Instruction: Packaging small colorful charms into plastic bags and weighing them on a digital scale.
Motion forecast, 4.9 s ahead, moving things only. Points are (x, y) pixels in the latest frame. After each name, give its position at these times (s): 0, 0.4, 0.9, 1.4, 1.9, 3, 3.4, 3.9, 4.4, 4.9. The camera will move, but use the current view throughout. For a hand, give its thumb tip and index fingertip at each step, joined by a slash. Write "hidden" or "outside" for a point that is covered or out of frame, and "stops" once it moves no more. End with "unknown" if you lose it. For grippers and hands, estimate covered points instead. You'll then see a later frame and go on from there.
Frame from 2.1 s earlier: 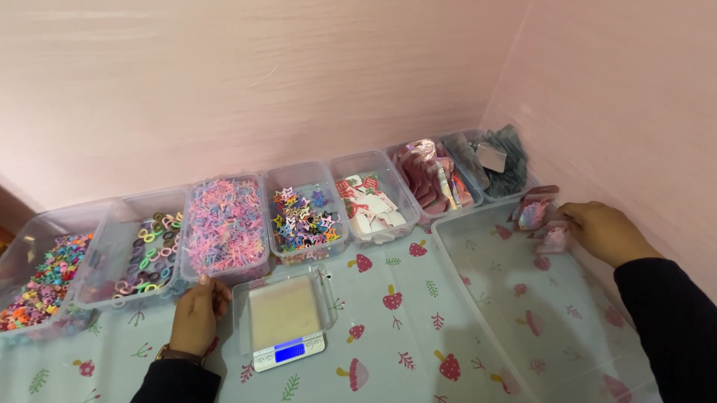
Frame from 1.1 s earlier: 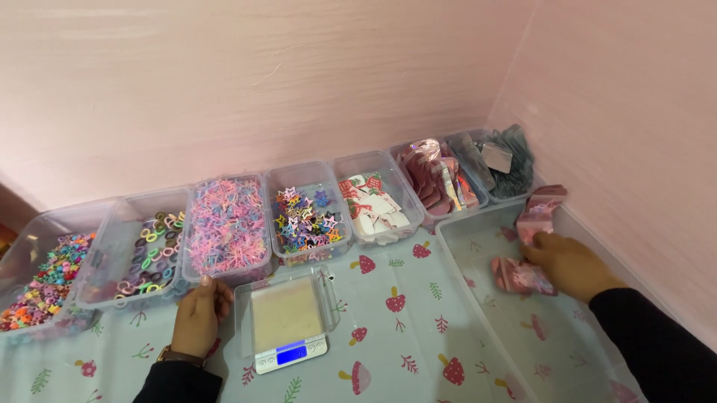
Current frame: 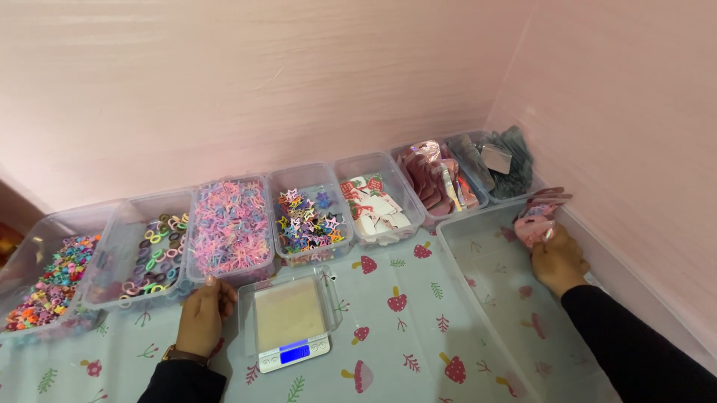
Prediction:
filled pink holographic pouch: (534, 229) (524, 235) (555, 227) (549, 223) (551, 218) (553, 227) stops
pink zip pouch with clear front: hidden hidden hidden hidden hidden hidden (454, 180) (421, 144) (241, 277) (232, 307)
left hand: (209, 275)/(236, 303) (209, 276)/(236, 303) (211, 275)/(237, 303) (211, 275)/(237, 303) (210, 275)/(237, 302) (210, 275)/(237, 303) (209, 276)/(237, 304) (221, 278)/(232, 304) (184, 273)/(228, 245) (195, 284)/(262, 265)
right hand: (539, 238)/(547, 229) (514, 246)/(551, 235) (570, 232)/(576, 219) (558, 227)/(552, 218) (535, 227)/(553, 216) (460, 194)/(453, 204) (454, 197)/(458, 211) (442, 164)/(442, 158) (264, 294)/(265, 291) (272, 276)/(264, 272)

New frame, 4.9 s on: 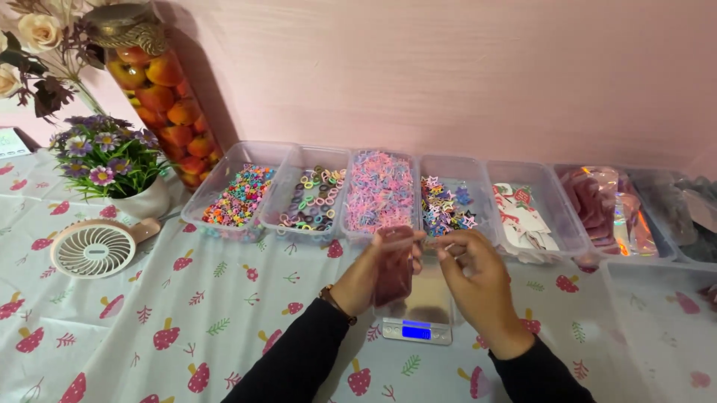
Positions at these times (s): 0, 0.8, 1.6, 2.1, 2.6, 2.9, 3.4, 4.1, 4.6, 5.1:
pink zip pouch with clear front: (394, 265) (408, 295) (345, 249) stops
left hand: (376, 233)/(425, 237) (419, 286)/(421, 284) (318, 224)/(370, 223) stops
right hand: (442, 251)/(435, 245) (417, 287)/(424, 302) (501, 243)/(519, 206) (519, 199)/(536, 187) (513, 229)/(533, 208) (526, 226)/(527, 202) (502, 239)/(499, 198) (535, 217)/(524, 202) (498, 201)/(501, 185) (526, 207)/(518, 207)

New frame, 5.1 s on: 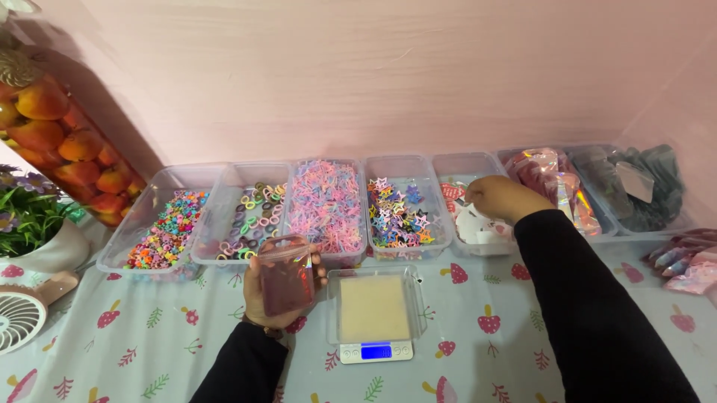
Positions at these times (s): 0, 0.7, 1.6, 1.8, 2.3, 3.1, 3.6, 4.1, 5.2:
pink zip pouch with clear front: (287, 276) (288, 274) (289, 274) (290, 274) (289, 274) (296, 275) (294, 276) (312, 283) (345, 313)
small white card with pink heart: hidden hidden hidden hidden hidden hidden (463, 215) (438, 225) hidden
left hand: (245, 256)/(312, 244) (248, 255)/(313, 245) (247, 254)/(314, 240) (248, 255)/(315, 240) (249, 256)/(316, 242) (259, 254)/(323, 245) (259, 256)/(321, 244) (281, 263)/(337, 251) (350, 287)/(378, 293)
right hand: (473, 202)/(466, 203) (466, 196)/(465, 180) (479, 218)/(473, 211) (484, 216)/(481, 217) (461, 235)/(455, 214) (454, 235)/(448, 217) (460, 224)/(460, 214) (448, 219)/(447, 201) (358, 302)/(360, 305)

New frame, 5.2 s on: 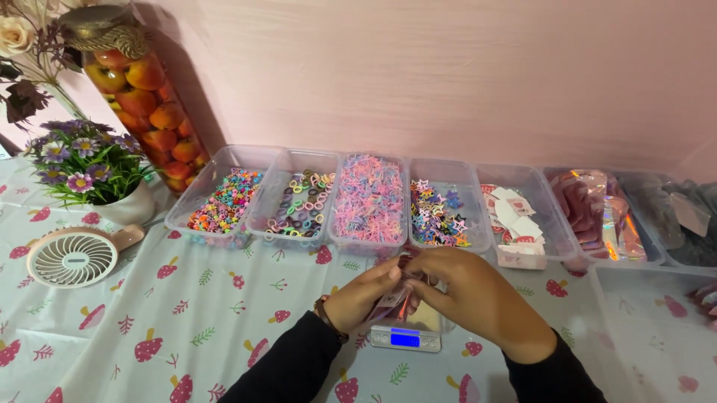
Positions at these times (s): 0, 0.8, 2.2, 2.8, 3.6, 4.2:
pink zip pouch with clear front: (391, 293) (328, 254) (334, 258) stops
bunch of pastel rubber bands: hidden hidden hidden (381, 192) (416, 247) (414, 289)
left hand: (399, 270)/(422, 280) (303, 238)/(355, 233) (310, 232)/(359, 230) stops
right hand: (406, 284)/(406, 287) (435, 243)/(425, 243) (384, 223)/(377, 209) (380, 205)/(377, 193) (416, 253)/(413, 234) (411, 286)/(406, 269)

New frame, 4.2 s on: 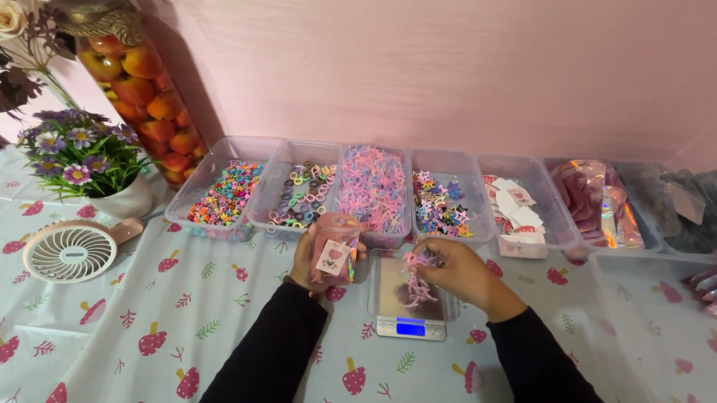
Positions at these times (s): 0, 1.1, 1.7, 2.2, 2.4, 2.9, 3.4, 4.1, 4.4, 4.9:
right hand: (414, 274)/(409, 258) (424, 250)/(414, 247) (418, 254)/(410, 254) (425, 250)/(415, 253) (424, 250)/(414, 254) (422, 251)/(413, 253) (419, 252)/(411, 253) (419, 254)/(411, 255) (421, 255)/(412, 251) (420, 262)/(419, 257)

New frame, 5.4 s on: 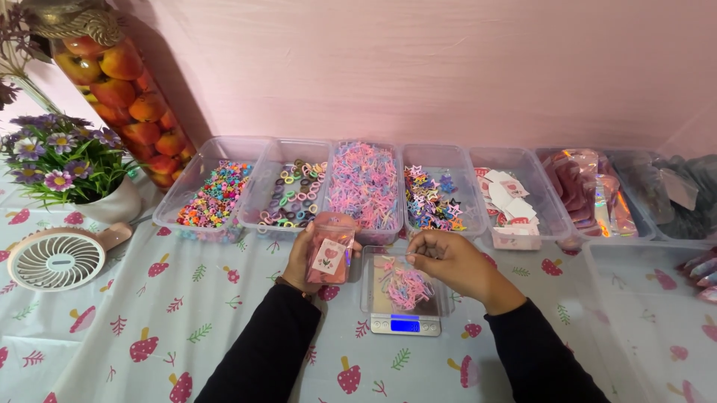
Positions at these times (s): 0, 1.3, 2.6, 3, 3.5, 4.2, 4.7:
pink zip pouch with clear front: (332, 249) (332, 247) (336, 238) (365, 243) (375, 246) (406, 272) (408, 272)
small white card with pink heart: (328, 256) (330, 255) (338, 246) (365, 255) hidden hidden hidden
left hand: (310, 223)/(352, 223) (311, 224)/(352, 225) (313, 229)/(349, 206) (350, 248)/(377, 213) (371, 239)/(384, 228) (421, 292)/(430, 258) (420, 290)/(432, 256)
right hand: (409, 259)/(407, 254) (395, 221)/(390, 217) (434, 288)/(413, 265) (422, 285)/(414, 278) (423, 269)/(415, 264) (437, 289)/(428, 286) (428, 275)/(426, 274)

